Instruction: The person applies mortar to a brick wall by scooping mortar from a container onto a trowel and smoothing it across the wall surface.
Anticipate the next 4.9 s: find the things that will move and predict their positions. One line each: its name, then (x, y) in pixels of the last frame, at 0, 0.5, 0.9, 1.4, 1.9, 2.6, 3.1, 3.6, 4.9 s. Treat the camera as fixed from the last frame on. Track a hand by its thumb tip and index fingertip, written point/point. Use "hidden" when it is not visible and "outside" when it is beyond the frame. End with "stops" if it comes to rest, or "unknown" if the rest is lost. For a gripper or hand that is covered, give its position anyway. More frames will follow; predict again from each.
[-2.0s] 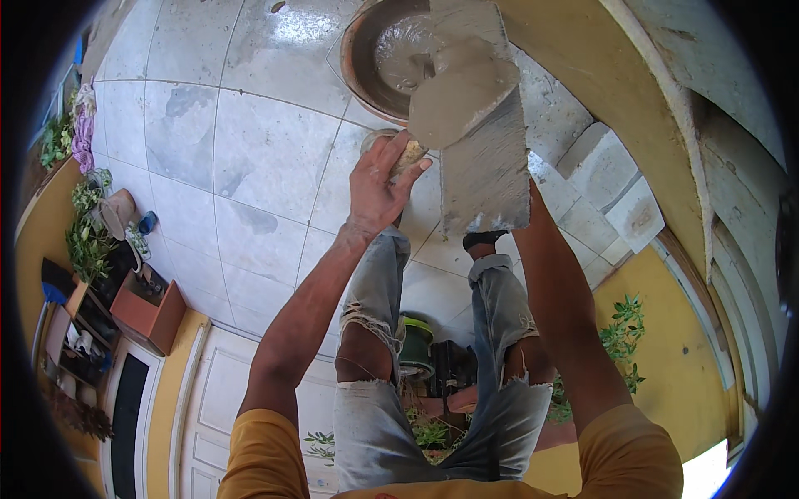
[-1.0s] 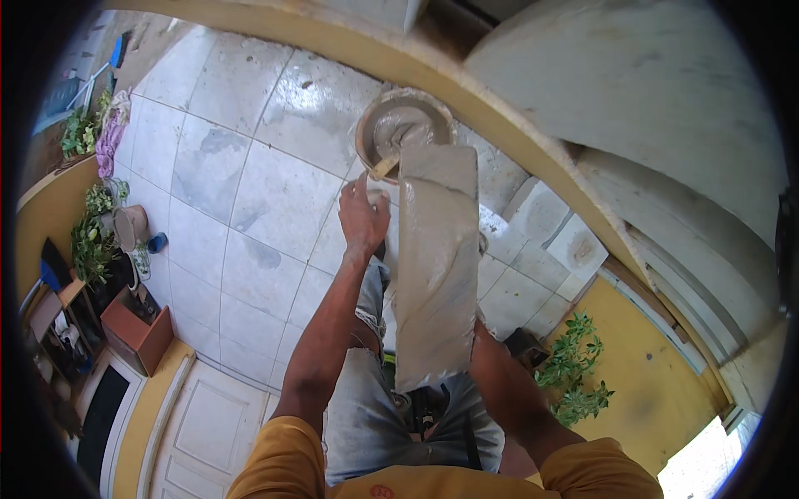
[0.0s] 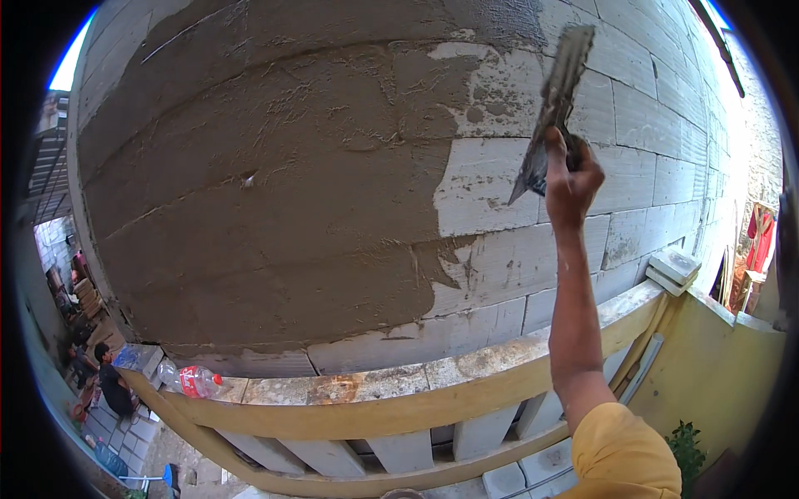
rectangular metal plastering trowel: (553, 115) (518, 26) (443, 58) (464, 19) (441, 28) outside (414, 0) (363, 14) outside
left hand: outside outside outside outside outside outside outside outside (326, 483)/(324, 483)
right hand: (551, 129)/(548, 139) (493, 6)/outside (456, 61)/(473, 56) (473, 20)/(491, 21) (466, 36)/(485, 29) outside outside (366, 6)/(389, 0) outside

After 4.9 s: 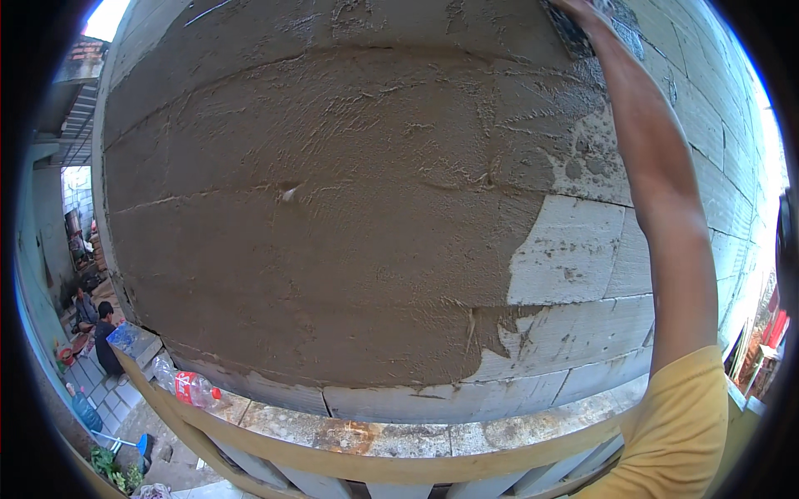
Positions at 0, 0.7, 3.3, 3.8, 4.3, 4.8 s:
rectangular metal plastering trowel: (572, 30) (529, 53) hidden (509, 413) outside outside
right hand: outside (510, 13)/(524, 25) unknown

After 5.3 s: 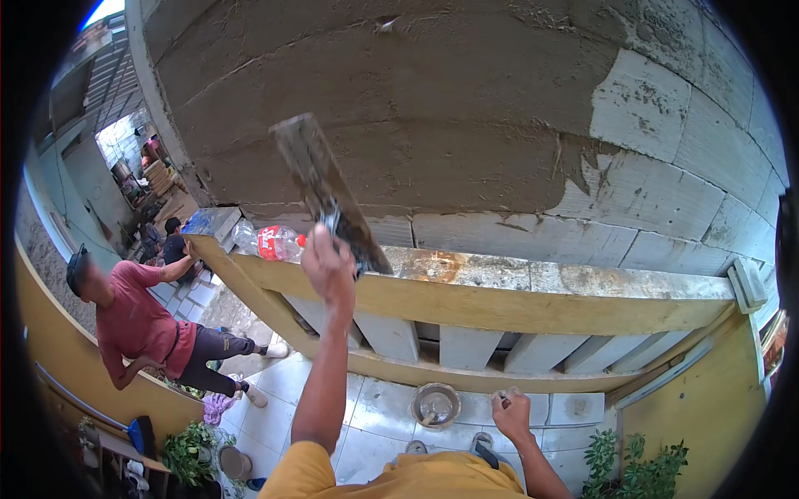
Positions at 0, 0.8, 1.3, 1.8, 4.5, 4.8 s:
rectangular metal plastering trowel: (328, 193) (547, 94) (542, 4) outside (359, 435) (374, 458)
left hand: (317, 221)/(336, 240) (511, 98)/(506, 116) (503, 2)/(500, 23) outside (348, 433)/(350, 441) (365, 458)/(378, 459)
right hand: (495, 396)/(496, 396) (576, 398)/(577, 405) (589, 426)/(593, 428) (564, 437)/(566, 443) (464, 433)/(471, 430) (432, 421)/(443, 420)

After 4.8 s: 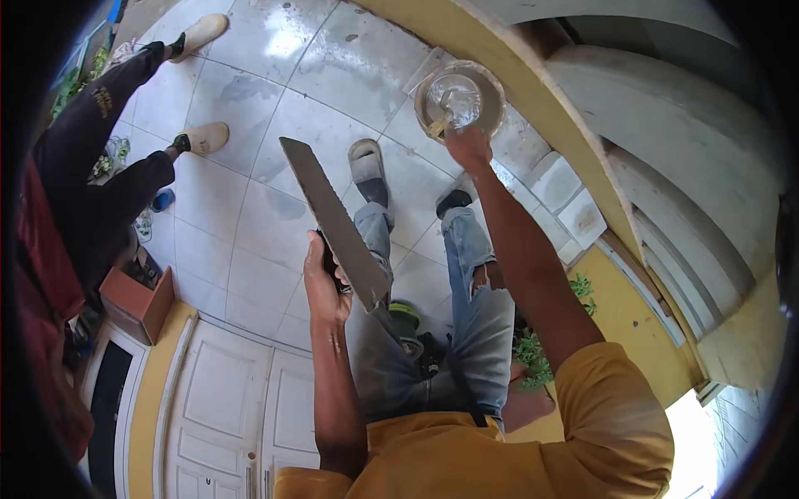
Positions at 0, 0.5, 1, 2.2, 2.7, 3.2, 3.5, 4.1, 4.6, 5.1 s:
rectangular metal plastering trowel: (335, 225) (390, 198) (397, 172) (476, 148) (473, 153) (435, 159) (398, 189) (291, 363) hidden hidden
small wooden-handled scooping trowel: (446, 115) (467, 121) (464, 112) (506, 161) (531, 155) (487, 110) (483, 114) (483, 114) hidden hidden
left hand: (317, 225)/(344, 225) (367, 197)/(393, 195) (375, 166)/(401, 169) (465, 152)/(480, 147) (461, 156)/(478, 154) (421, 176)/(440, 170) (387, 226)/(411, 209) (322, 411)/(384, 351) unknown
right hand: (453, 127)/(467, 130) (482, 138)/(485, 135) (467, 128)/(470, 121) (507, 219)/(520, 202) (529, 215)/(538, 204) (515, 146)/(512, 129) (522, 180)/(532, 155) (728, 191)/(729, 177) (731, 380)/(731, 347) unknown

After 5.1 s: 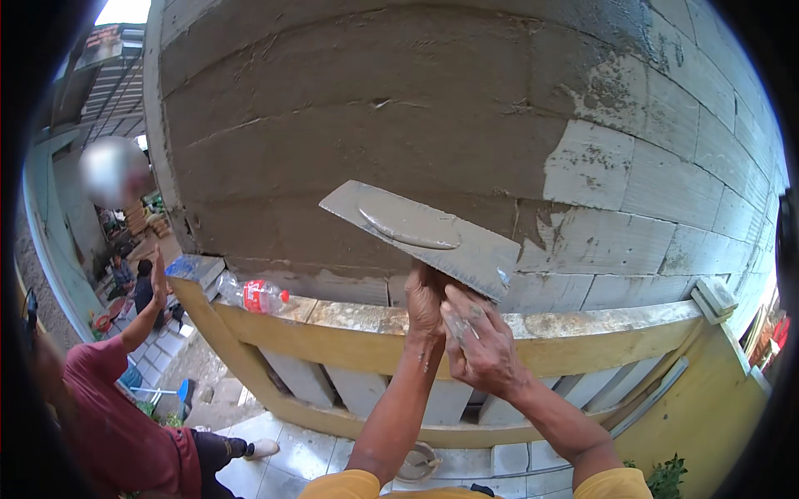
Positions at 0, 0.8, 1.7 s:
rectangular metal plastering trowel: (421, 237) (463, 58) outside
left hand: (415, 243)/(443, 227) (463, 115)/(467, 109) (281, 372)/(288, 369)
right hand: (457, 332)/(451, 302) (479, 90)/(482, 75) outside

